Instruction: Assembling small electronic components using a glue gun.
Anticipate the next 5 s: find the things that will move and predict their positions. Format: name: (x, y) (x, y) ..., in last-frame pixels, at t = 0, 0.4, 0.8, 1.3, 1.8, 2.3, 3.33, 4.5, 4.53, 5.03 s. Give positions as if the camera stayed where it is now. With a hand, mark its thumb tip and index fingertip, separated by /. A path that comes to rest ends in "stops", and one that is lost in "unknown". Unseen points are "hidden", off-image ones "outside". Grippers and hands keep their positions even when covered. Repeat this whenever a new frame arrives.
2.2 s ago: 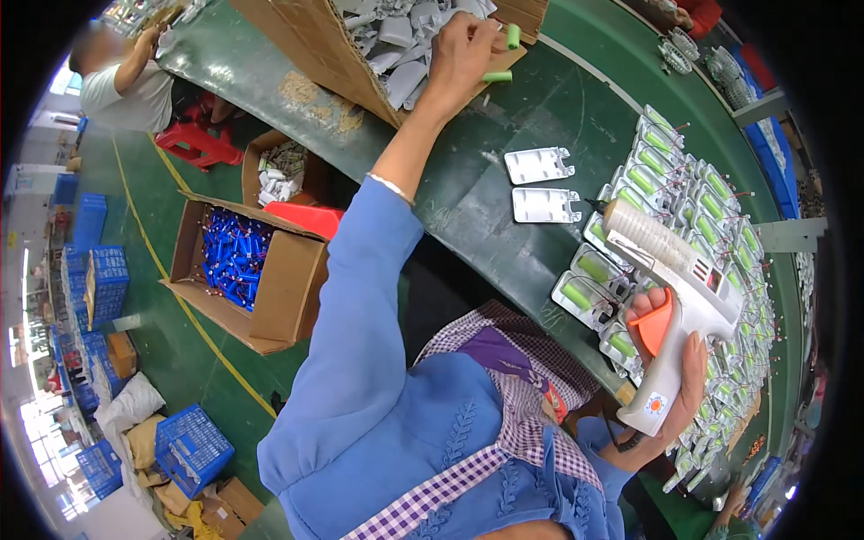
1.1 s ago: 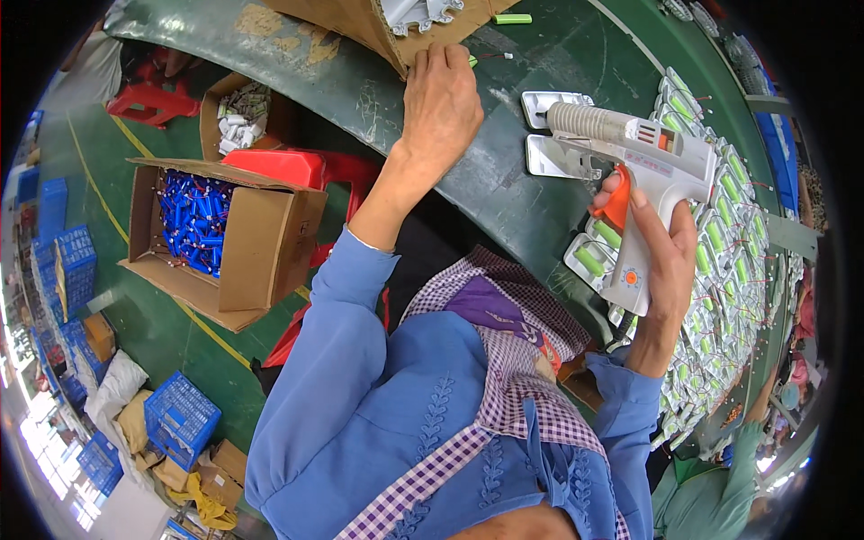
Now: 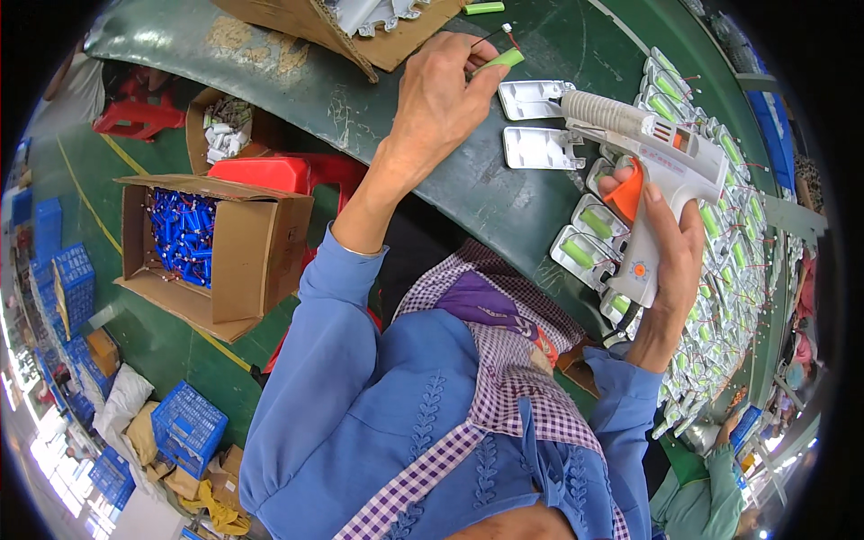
white hot glue gun with orange trigger: (667, 158) (663, 158) (664, 160) (675, 171) (670, 154) (671, 159) (666, 157) (682, 199) (682, 199) (664, 218)
green battery with wire lead: (501, 62) (516, 72) (523, 74) (539, 93) (537, 97) (537, 98) (537, 96) (530, 99) stops
green battery with wire lead: (485, 8) (485, 8) (485, 8) (485, 8) (485, 8) hidden hidden hidden hidden (506, 10)
left hand: (501, 72)/(484, 60) (517, 81)/(502, 67) (524, 83)/(509, 69) (521, 93)/(517, 85) (518, 96)/(515, 90) (518, 95)/(516, 88) (518, 94)/(519, 85) (484, 6)/outside (484, 5)/outside (494, 9)/outside
right hand: (653, 186)/(643, 167) (643, 181)/(635, 167) (641, 185)/(633, 172) (659, 200)/(648, 174) (650, 180)/(640, 161) (646, 180)/(636, 169) (643, 176)/(632, 166) (682, 231)/(665, 192) (683, 232)/(665, 192) (652, 256)/(640, 218)

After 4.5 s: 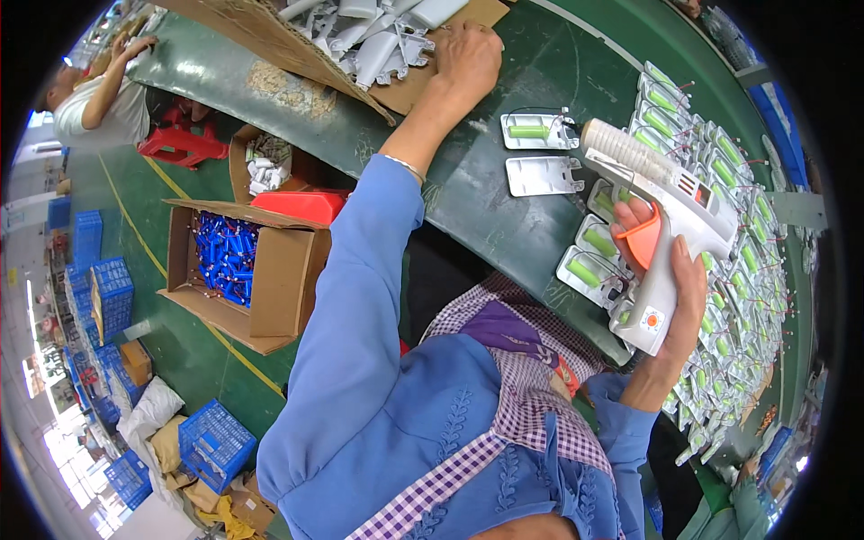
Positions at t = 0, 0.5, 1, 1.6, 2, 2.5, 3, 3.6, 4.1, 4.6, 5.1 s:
white hot glue gun with orange trigger: (678, 207) (661, 227) (635, 222) (666, 233) (667, 228) (663, 240) (675, 251) (673, 254) (681, 238) (681, 240) (670, 243)
green battery with wire lead: hidden (505, 49) (496, 50) (486, 52) (464, 119) (453, 146) stops
left hand: (491, 45)/(486, 38) (497, 48)/(490, 38) (500, 50)/(485, 37) (475, 50)/(470, 52) (457, 127)/(446, 111) (452, 149)/(445, 140) (450, 149)/(445, 139) (453, 148)/(446, 139) (453, 144)/(446, 138) (454, 146)/(448, 139) (459, 148)/(451, 140)
right hand: (680, 237)/(663, 203) (651, 264)/(641, 231) (616, 256)/(612, 237) (646, 263)/(638, 239) (645, 259)/(641, 237) (649, 272)/(639, 244) (675, 292)/(661, 250) (693, 299)/(658, 260) (689, 283)/(655, 235) (682, 294)/(664, 252) (647, 292)/(648, 254)

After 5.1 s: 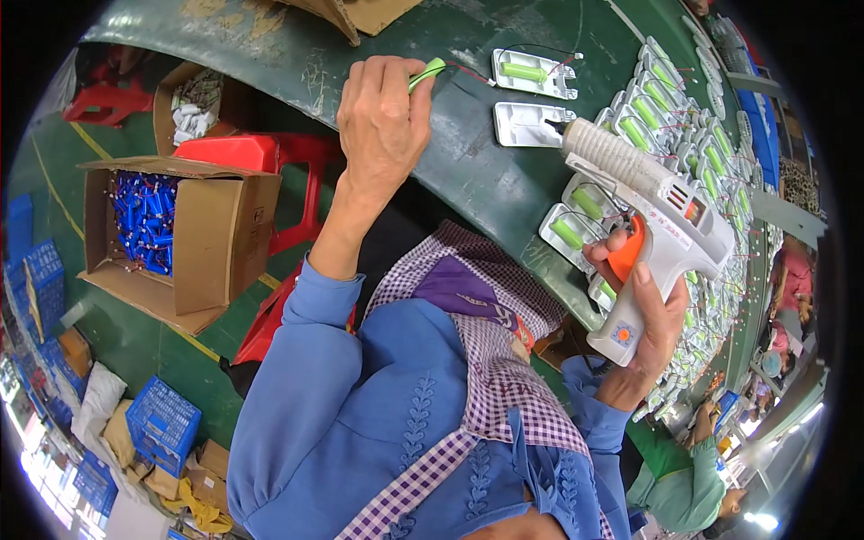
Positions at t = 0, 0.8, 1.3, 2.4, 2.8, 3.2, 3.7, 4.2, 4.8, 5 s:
white hot glue gun with orange trigger: (670, 219) (653, 208) (664, 212) (664, 218) (669, 226) (671, 228) (665, 200) (669, 209) (666, 222) (666, 223)
green battery with wire lead: (425, 73) (423, 72) (423, 72) (445, 65) (535, 109) (535, 123) stops
left hand: (425, 80)/(418, 70) (421, 77)/(413, 69) (422, 78)/(412, 69) (448, 75)/(431, 59) (529, 113)/(520, 97) (521, 124)/(519, 110) stops
right hand: (644, 266)/(640, 224) (617, 246)/(613, 220) (628, 241)/(625, 221) (636, 247)/(633, 210) (640, 258)/(637, 219) (641, 263)/(637, 223) (632, 235)/(627, 208) (632, 242)/(630, 218) (632, 254)/(626, 232) (629, 257)/(624, 235)

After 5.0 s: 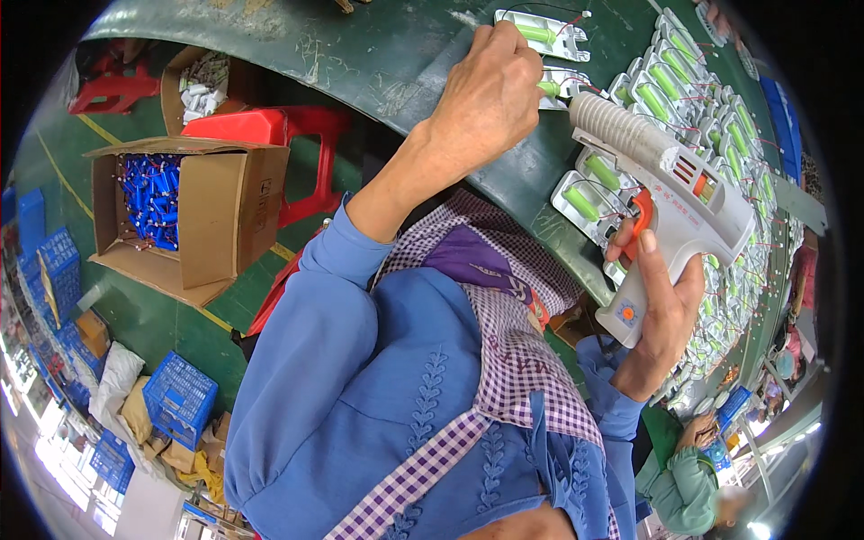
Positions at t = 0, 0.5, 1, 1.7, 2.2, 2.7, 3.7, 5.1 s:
white hot glue gun with orange trigger: (687, 200) (696, 189) (694, 199) (710, 204) (721, 207) (721, 196) (792, 220) (739, 357)
green battery with wire lead: (532, 32) (532, 32) (532, 32) (533, 33) (528, 35) (529, 36) (528, 35) (514, 34)
white plastic housing shell: (541, 35) (541, 35) (541, 35) (544, 37) (538, 38) (539, 38) (539, 37) (524, 36)
left hand: (530, 89)/(525, 73) (532, 92)/(526, 76) (533, 89)/(527, 72) (525, 59)/(521, 46) (514, 51)/(509, 40) (521, 49)/(513, 40) (522, 49)/(515, 37) (457, 68)/(455, 65)

